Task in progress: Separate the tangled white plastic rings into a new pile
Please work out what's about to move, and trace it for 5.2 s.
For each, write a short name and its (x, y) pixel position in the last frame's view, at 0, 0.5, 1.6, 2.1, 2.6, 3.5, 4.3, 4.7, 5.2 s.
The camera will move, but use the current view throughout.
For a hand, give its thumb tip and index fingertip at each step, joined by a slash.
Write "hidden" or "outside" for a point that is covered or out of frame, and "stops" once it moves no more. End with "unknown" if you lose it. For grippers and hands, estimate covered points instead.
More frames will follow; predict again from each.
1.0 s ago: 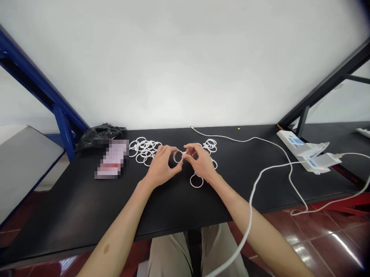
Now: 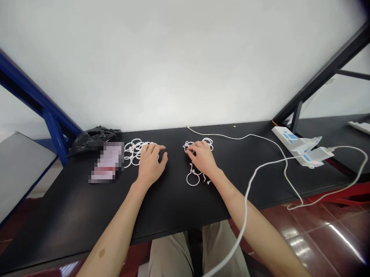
white plastic ring: (190, 149) (172, 154) (153, 147) hidden hidden hidden hidden hidden hidden
white plastic ring: hidden hidden (187, 149) (188, 150) (183, 147) (175, 155) (174, 155) hidden hidden
left hand: (165, 152)/(166, 149) (177, 160)/(175, 145) (157, 151)/(154, 140) (152, 150)/(150, 144) (159, 149)/(156, 143) (177, 161)/(175, 150) (175, 159)/(174, 149) (143, 149)/(133, 141) (165, 153)/(166, 147)
right hand: (188, 150)/(187, 151) (177, 157)/(176, 145) (187, 147)/(185, 147) (186, 152)/(186, 151) (182, 152)/(179, 152) (178, 160)/(176, 157) (183, 149)/(183, 147) (184, 160)/(192, 159) (185, 165)/(189, 161)

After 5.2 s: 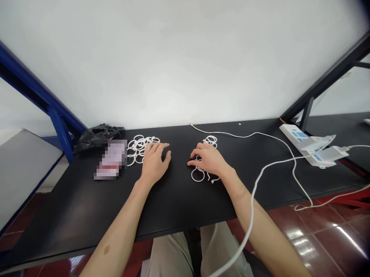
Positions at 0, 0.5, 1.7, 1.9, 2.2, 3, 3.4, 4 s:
white plastic ring: (197, 159) (189, 158) (158, 153) hidden hidden hidden hidden hidden
white plastic ring: hidden hidden (197, 148) (197, 148) (197, 148) (178, 161) (179, 161) (181, 164)
left hand: (168, 151)/(170, 145) (184, 164)/(184, 151) (162, 156)/(157, 144) (144, 162)/(133, 152) (144, 163)/(136, 152) (182, 165)/(180, 154) (182, 164)/(181, 156) (185, 169)/(181, 158)
right hand: (188, 163)/(192, 159) (182, 155)/(183, 154) (196, 144)/(194, 147) (190, 152)/(194, 149) (195, 151)/(195, 150) (184, 157)/(179, 159) (186, 156)/(181, 158) (183, 158)/(183, 162)

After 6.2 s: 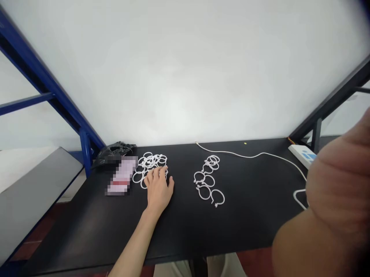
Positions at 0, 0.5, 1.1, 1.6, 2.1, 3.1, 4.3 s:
white plastic ring: (199, 178) (199, 178) (199, 178) (196, 179) (187, 179) hidden hidden
white plastic ring: (212, 163) (212, 163) (212, 163) (212, 163) (212, 163) (210, 162) (187, 179)
left hand: (169, 177)/(167, 169) (169, 178)/(167, 170) (171, 177)/(170, 169) (183, 180)/(184, 172) (189, 185)/(188, 172) (163, 169)/(157, 160) (192, 185)/(192, 172)

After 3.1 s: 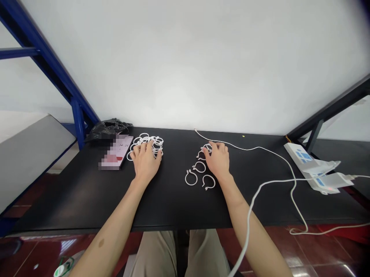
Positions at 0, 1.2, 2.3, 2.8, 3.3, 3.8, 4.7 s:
white plastic ring: (207, 149) (182, 161) (181, 163) (181, 163) hidden hidden hidden
white plastic ring: (209, 145) (209, 145) (209, 145) (209, 145) (204, 150) (182, 155) (184, 162)
left hand: (159, 150)/(154, 141) (187, 168)/(188, 155) (186, 171)/(183, 159) (184, 167)/(183, 158) (168, 156)/(169, 146) (180, 163)/(181, 149) (184, 167)/(186, 159)
right hand: (205, 148)/(209, 142) (185, 160)/(186, 164) (185, 159)/(184, 161) (185, 158)/(185, 159) (202, 152)/(203, 153) (186, 159)/(182, 157) (182, 161)/(183, 165)

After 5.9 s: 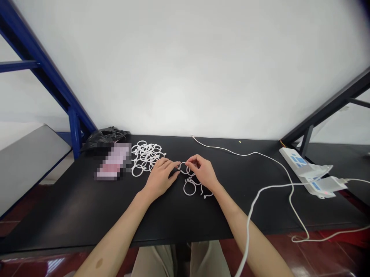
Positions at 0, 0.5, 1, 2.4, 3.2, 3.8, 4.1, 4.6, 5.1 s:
white plastic ring: hidden hidden hidden hidden (186, 173) (182, 170) (183, 167) (181, 168) (167, 156)
left hand: (178, 171)/(181, 164) (179, 173)/(179, 171) (177, 171)/(181, 171) (184, 174)/(182, 175) (152, 155)/(152, 155) (182, 173)/(183, 168) (182, 173)/(183, 172) (183, 173)/(181, 175) (170, 162)/(171, 161)

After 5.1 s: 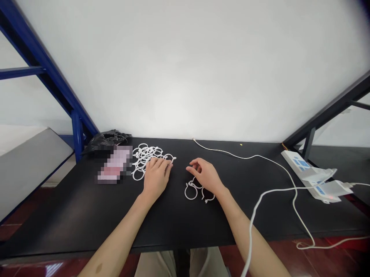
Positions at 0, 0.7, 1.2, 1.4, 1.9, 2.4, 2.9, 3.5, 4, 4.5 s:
white plastic ring: hidden (190, 170) (182, 167) (184, 170) (185, 172) hidden hidden hidden hidden hidden
white plastic ring: (191, 192) (191, 192) (191, 192) (191, 192) (191, 192) (191, 192) (187, 177) (187, 171) (186, 171) hidden
left hand: (171, 165)/(173, 164) (176, 168)/(178, 166) (181, 174)/(183, 176) (183, 175)/(185, 179) (185, 178)/(186, 179) (163, 157)/(164, 155) (180, 169)/(183, 169) (187, 177)/(188, 180) (188, 177)/(187, 179) (161, 171)/(163, 169)
right hand: (188, 168)/(190, 166) (193, 166)/(194, 168) (188, 167)/(186, 166) (186, 168)/(184, 163) (188, 167)/(188, 170) (185, 186)/(188, 180) (188, 169)/(188, 169) (189, 163)/(186, 165) (187, 165)/(186, 168) (196, 174)/(195, 173)

